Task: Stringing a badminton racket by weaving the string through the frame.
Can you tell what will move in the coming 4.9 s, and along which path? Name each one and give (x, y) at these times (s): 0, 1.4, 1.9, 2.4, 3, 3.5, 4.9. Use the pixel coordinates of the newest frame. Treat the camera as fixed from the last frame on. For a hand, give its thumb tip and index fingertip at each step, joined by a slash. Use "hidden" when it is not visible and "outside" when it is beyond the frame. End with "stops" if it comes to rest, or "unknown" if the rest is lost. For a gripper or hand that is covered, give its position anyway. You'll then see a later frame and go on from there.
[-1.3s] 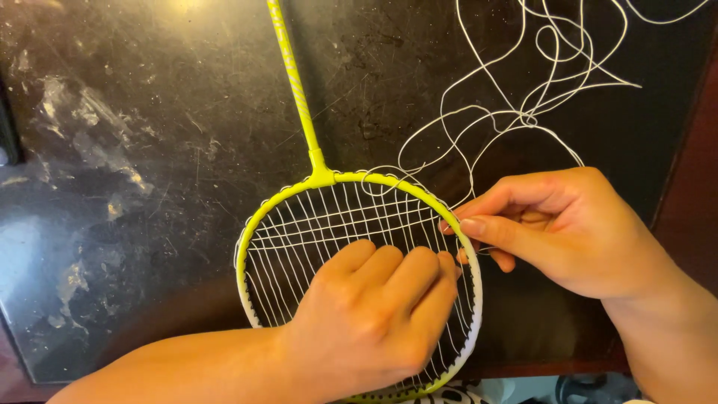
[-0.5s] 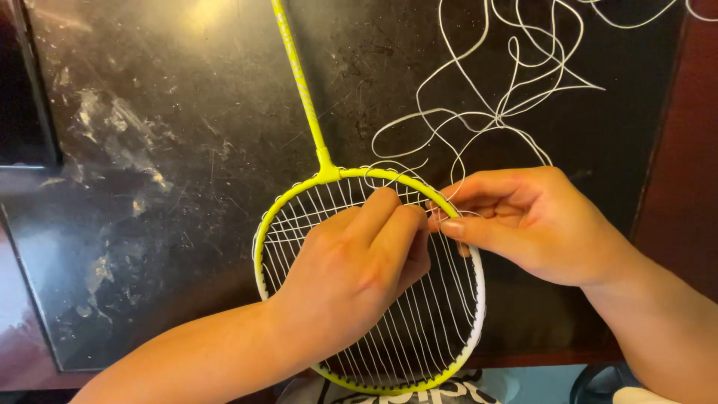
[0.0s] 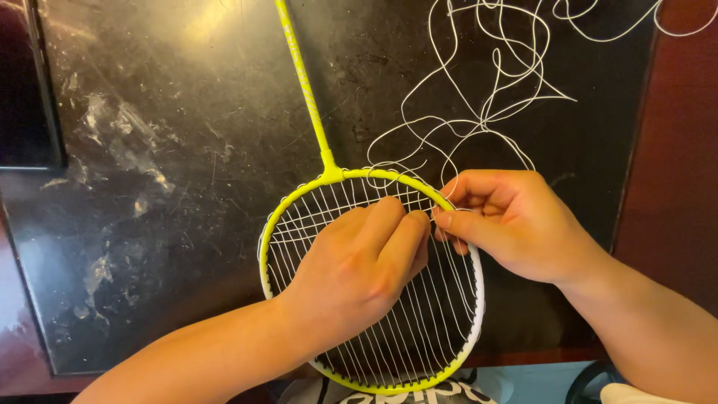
yellow and white badminton racket: (357, 238) (364, 241) (366, 236) (371, 237) (369, 237) (371, 234) (373, 229)
left hand: (423, 245)/(412, 236) (426, 249)/(413, 239) (416, 247)/(398, 243) (422, 252)/(411, 240) (412, 256)/(399, 248) (408, 270)/(394, 251) (414, 277)/(391, 261)
right hand: (446, 218)/(439, 217) (457, 224)/(448, 228) (444, 225)/(438, 215) (443, 228)/(440, 219) (448, 256)/(433, 213) (460, 234)/(459, 175) (469, 231)/(451, 172)

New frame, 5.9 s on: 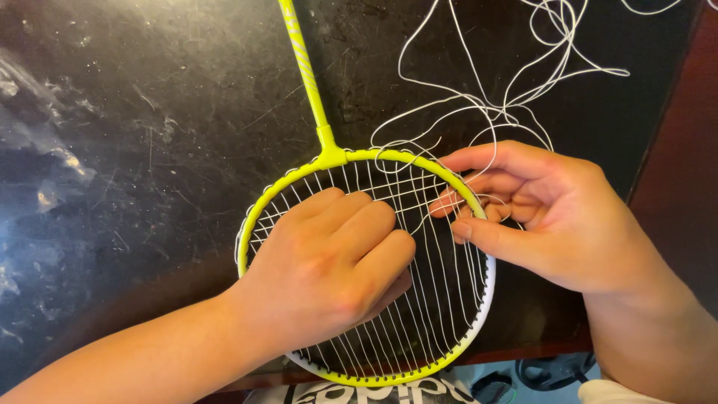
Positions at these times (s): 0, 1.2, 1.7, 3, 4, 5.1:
yellow and white badminton racket: (353, 226) (349, 229) (347, 227) (341, 225) stops
left hand: (397, 275)/(381, 265) (398, 269)/(384, 267) (390, 271)/(380, 265) (397, 282)/(420, 239) (397, 271)/(416, 227) (410, 315)/(420, 283)
right hand: (464, 230)/(446, 167) (461, 219)/(446, 171) (473, 205)/(453, 176) (469, 219)/(453, 176) (453, 218)/(447, 171) (461, 214)/(450, 172)

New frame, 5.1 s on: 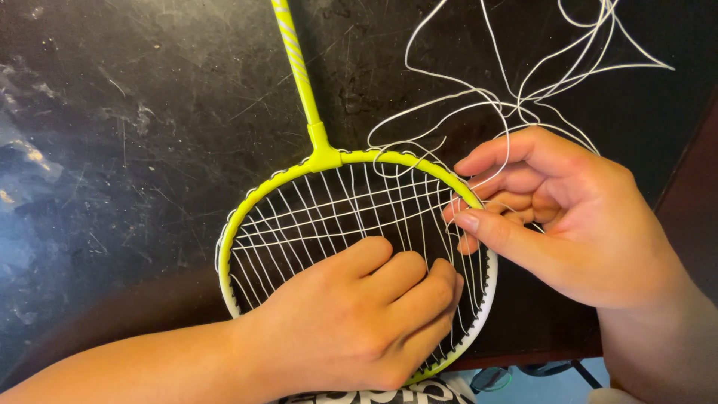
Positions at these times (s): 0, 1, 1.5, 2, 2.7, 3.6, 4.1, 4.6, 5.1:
yellow and white badminton racket: (346, 228) (344, 229) (345, 231) (349, 234) (345, 232) (334, 240) (341, 238) (349, 246) (360, 245)
long white racket string: (517, 104) (517, 106) (516, 109) (527, 119) (523, 119) (525, 113) (640, 94) (676, 76) (698, 89)
left hand: (417, 326)/(430, 293) (408, 324)/(422, 293) (413, 324)/(424, 294) (397, 260)/(415, 221) (406, 257)/(416, 228) (406, 261)/(397, 248) (411, 261)/(392, 248) (418, 255)/(401, 242) (427, 268)/(401, 263)
right hand: (474, 219)/(464, 174) (475, 220)/(466, 176) (478, 214)/(468, 179) (497, 184)/(483, 191) (485, 194)/(472, 201) (497, 226)/(482, 196) (625, 233)/(651, 211) (449, 270)/(448, 246) (457, 289)/(452, 263)

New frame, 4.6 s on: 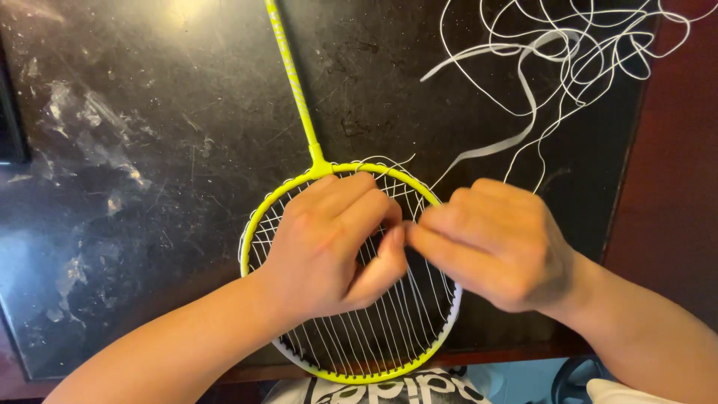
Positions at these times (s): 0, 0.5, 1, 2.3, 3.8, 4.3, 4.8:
yellow and white badminton racket: (341, 232) (351, 231) (350, 223) (337, 218) (340, 222) (350, 222) (344, 217)
long white racket string: (561, 79) (577, 86) (568, 74) (536, 88) (483, 97) (476, 100) (496, 91)
left hand: (397, 237)/(380, 227) (405, 247)/(384, 244) (425, 213)/(383, 220) (391, 221)/(393, 195) (384, 223)/(390, 207) (243, 329)/(242, 312) outside
right hand: (428, 252)/(420, 229) (430, 263)/(419, 239) (395, 319)/(388, 307) (421, 211)/(420, 192) (419, 204)/(421, 185) (424, 198)/(428, 188) (419, 190)/(426, 185)

